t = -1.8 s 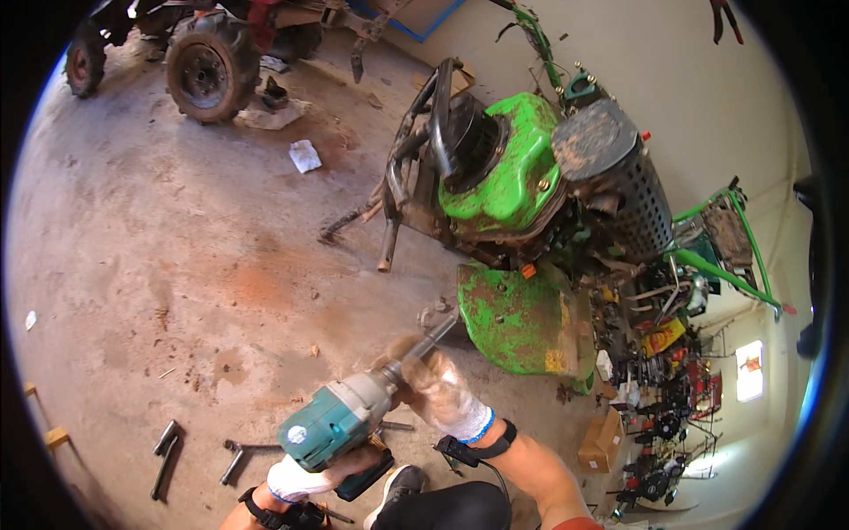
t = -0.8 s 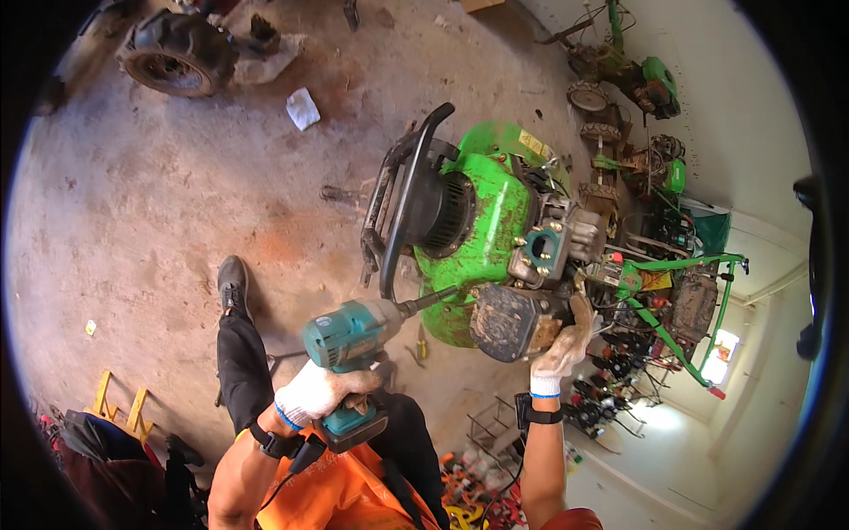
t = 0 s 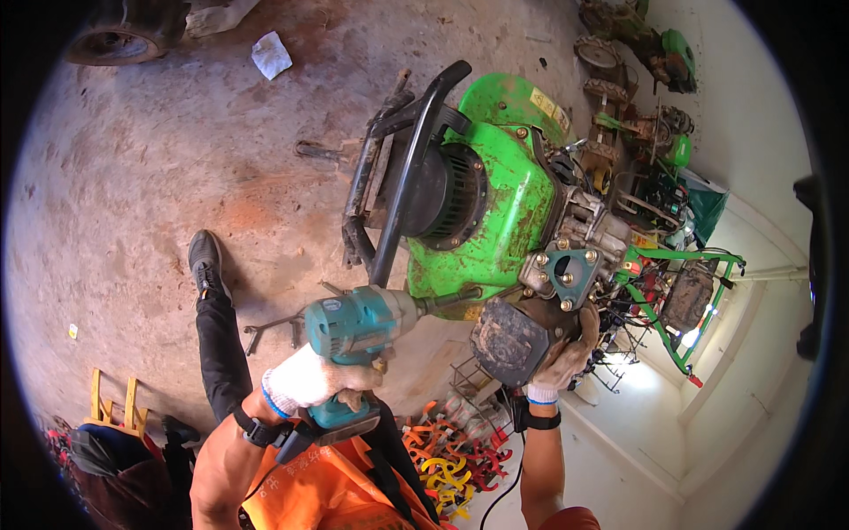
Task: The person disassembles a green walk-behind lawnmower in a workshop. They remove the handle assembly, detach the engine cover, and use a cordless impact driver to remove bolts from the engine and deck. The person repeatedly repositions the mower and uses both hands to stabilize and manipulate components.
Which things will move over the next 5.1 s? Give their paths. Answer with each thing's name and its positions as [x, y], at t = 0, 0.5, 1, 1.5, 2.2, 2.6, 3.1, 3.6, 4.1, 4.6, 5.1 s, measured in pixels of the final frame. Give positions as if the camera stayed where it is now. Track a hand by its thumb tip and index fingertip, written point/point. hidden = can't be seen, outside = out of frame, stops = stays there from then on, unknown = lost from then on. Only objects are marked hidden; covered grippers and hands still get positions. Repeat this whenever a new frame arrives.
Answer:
teal cordless impact driver: [356, 327] [356, 326] [354, 323] [354, 323] [348, 334] [354, 323] [360, 333] [350, 335] [346, 343] [332, 349] [338, 335]
left hand: [378, 382]/[390, 354] [370, 375]/[383, 341] [376, 375]/[383, 349] [382, 363]/[381, 325] [385, 376]/[387, 345] [386, 372]/[384, 363] [387, 385]/[394, 359] [378, 385]/[384, 363] [366, 379]/[374, 360] [362, 396]/[369, 377] [364, 372]/[363, 359]
right hand: [571, 341]/[585, 312] [562, 342]/[585, 314] [561, 344]/[584, 314] [570, 340]/[579, 311] [569, 341]/[574, 308] [566, 343]/[577, 311] [565, 347]/[580, 313] [568, 348]/[580, 318] [541, 353]/[578, 322] [536, 350]/[581, 320] [545, 350]/[581, 319]

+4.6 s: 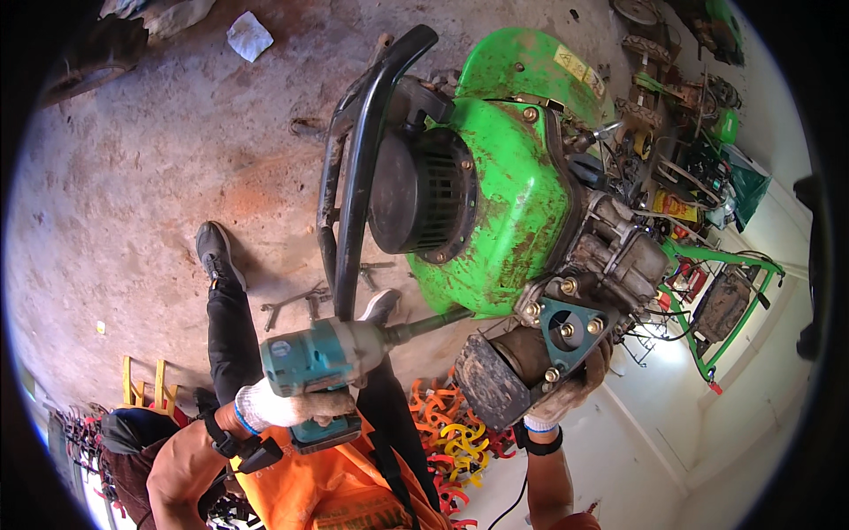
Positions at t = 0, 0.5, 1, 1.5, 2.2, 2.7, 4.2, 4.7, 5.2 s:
teal cordless impact driver: [318, 359] [321, 349] [320, 347] [320, 356] [312, 351] [296, 366] [330, 101] [320, 122] [306, 158]
left hand: [347, 407]/[355, 387] [345, 388]/[348, 371] [348, 384]/[346, 355] [352, 404]/[361, 370] [343, 401]/[350, 378] [319, 410]/[329, 374] [360, 210]/[377, 196] [345, 195]/[372, 155] [319, 224]/[351, 190]
right hand: [535, 374]/[592, 347] [545, 374]/[594, 341] [542, 376]/[594, 340] [541, 375]/[589, 346] [541, 378]/[593, 344] [554, 375]/[588, 343] [549, 382]/[560, 352] [542, 390]/[556, 361] [541, 393]/[559, 357]

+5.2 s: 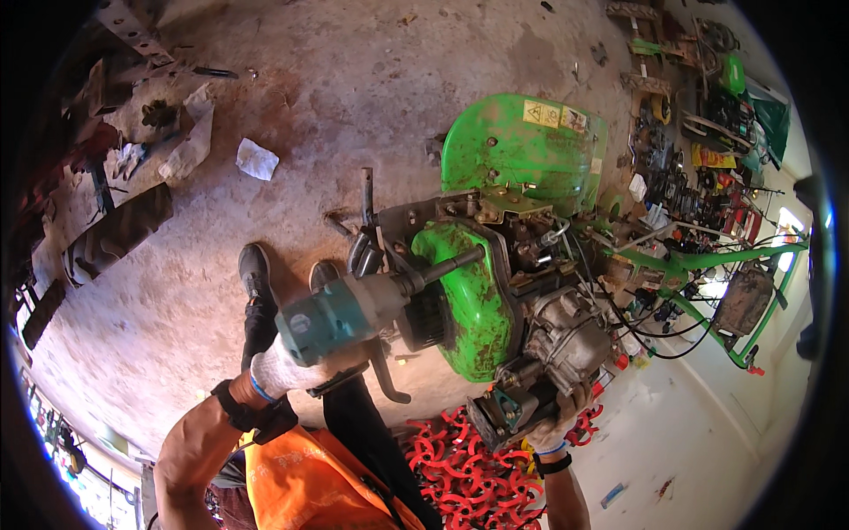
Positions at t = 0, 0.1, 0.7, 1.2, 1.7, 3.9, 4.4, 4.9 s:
teal cordless impact driver: [338, 317] [340, 318] [325, 309] [279, 313] [248, 274] [224, 229] [276, 228] [292, 238]
left hand: [358, 356]/[371, 329] [363, 351]/[375, 326] [361, 350]/[370, 309] [310, 357]/[305, 334] [262, 289]/[264, 252] [230, 249]/[236, 240] [268, 250]/[281, 233] [293, 257]/[299, 247]
right hand: [542, 420]/[559, 389] [541, 420]/[560, 388] [542, 420]/[556, 387] [542, 417]/[556, 386] [546, 421]/[561, 388] [402, 361]/[412, 362] [434, 374]/[438, 372] [450, 397]/[462, 394]

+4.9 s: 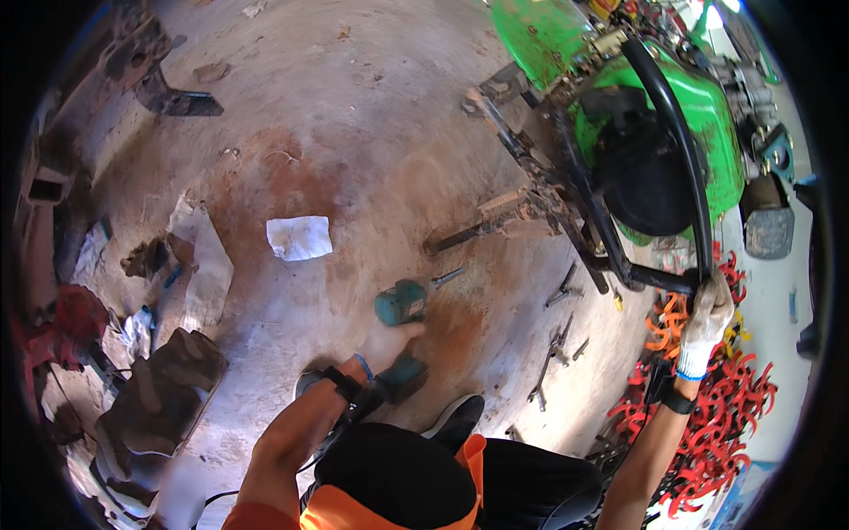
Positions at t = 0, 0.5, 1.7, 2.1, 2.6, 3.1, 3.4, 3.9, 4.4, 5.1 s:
teal cordless impact driver: [402, 307] [379, 306] [332, 295] [328, 298] [362, 309] [333, 295] [341, 294] [340, 320] [420, 259] [464, 192]
left hand: [421, 325]/[419, 308] [398, 321]/[397, 318] [341, 329]/[320, 324] [338, 337]/[314, 334] [346, 323]/[323, 312] [352, 333]/[334, 329] [363, 316]/[355, 310] [393, 348]/[390, 338] [499, 318]/[493, 275] [515, 257]/[518, 231]
right hand: [709, 280]/[705, 277] [698, 292]/[684, 272] [565, 233]/[550, 214] [582, 220]/[563, 200] [578, 217]/[556, 191] [579, 226]/[564, 207] [605, 229]/[598, 212] [596, 242]/[580, 231] [591, 243]/[575, 232] [593, 241]/[579, 214]

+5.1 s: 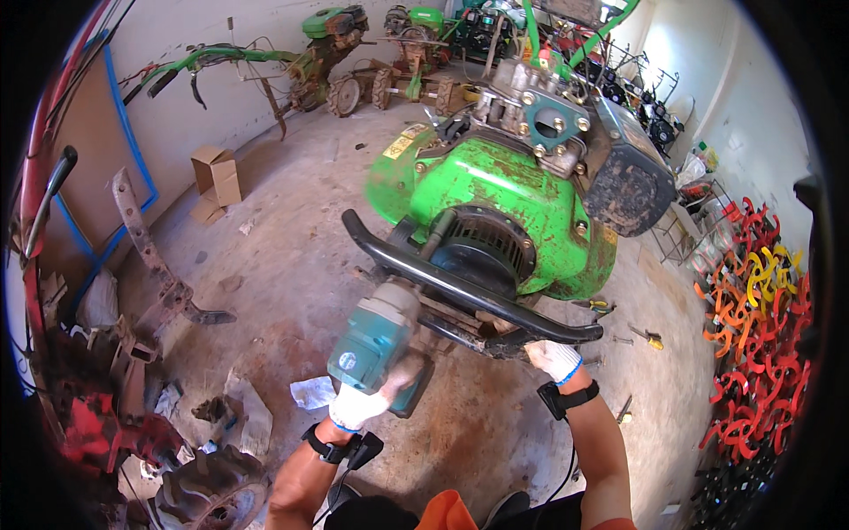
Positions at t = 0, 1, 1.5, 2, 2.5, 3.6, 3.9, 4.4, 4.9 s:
teal cordless impact driver: [373, 339] [362, 330] [347, 314] [333, 306] [306, 286] [318, 260] [303, 250] [314, 260] [313, 263]
left hand: [406, 371]/[407, 353] [364, 336]/[363, 317] [352, 308]/[349, 279] [343, 304]/[345, 286] [299, 291]/[305, 257] [342, 300]/[343, 273] [342, 289]/[343, 293] [334, 289]/[343, 260] [329, 293]/[339, 266]
right hand: [508, 327]/[491, 311] [524, 331]/[513, 318] [516, 326]/[506, 314] [513, 326]/[503, 320] [513, 324]/[500, 321] [493, 334]/[480, 329] [490, 350]/[473, 340] stops

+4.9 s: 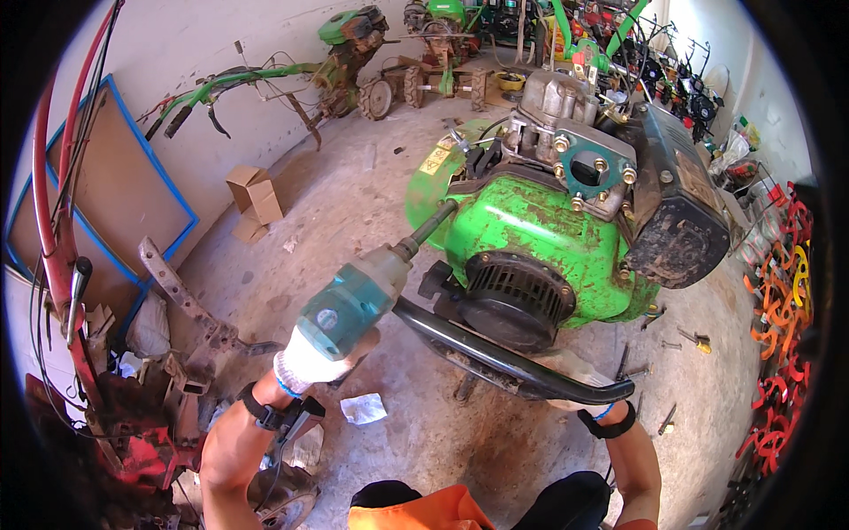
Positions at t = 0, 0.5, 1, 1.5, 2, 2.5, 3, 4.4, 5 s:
teal cordless impact driver: [350, 305] [352, 303] [356, 303] [321, 309] [387, 333] [391, 344] [393, 346] [385, 344] [325, 365]
left hand: [367, 337]/[375, 311] [371, 333]/[376, 308] [372, 334]/[376, 311] [359, 345]/[358, 338] [396, 329]/[392, 300] [403, 340]/[401, 313] [406, 335]/[400, 306] [399, 349]/[396, 325] [357, 378]/[361, 374]
right hand: [530, 388]/[514, 371] [531, 389]/[517, 370] [533, 390]/[516, 371] [532, 382]/[520, 367] [542, 387]/[526, 364] [537, 393]/[522, 373] [538, 397]/[523, 367] [539, 390]/[526, 372] [554, 377]/[551, 360]

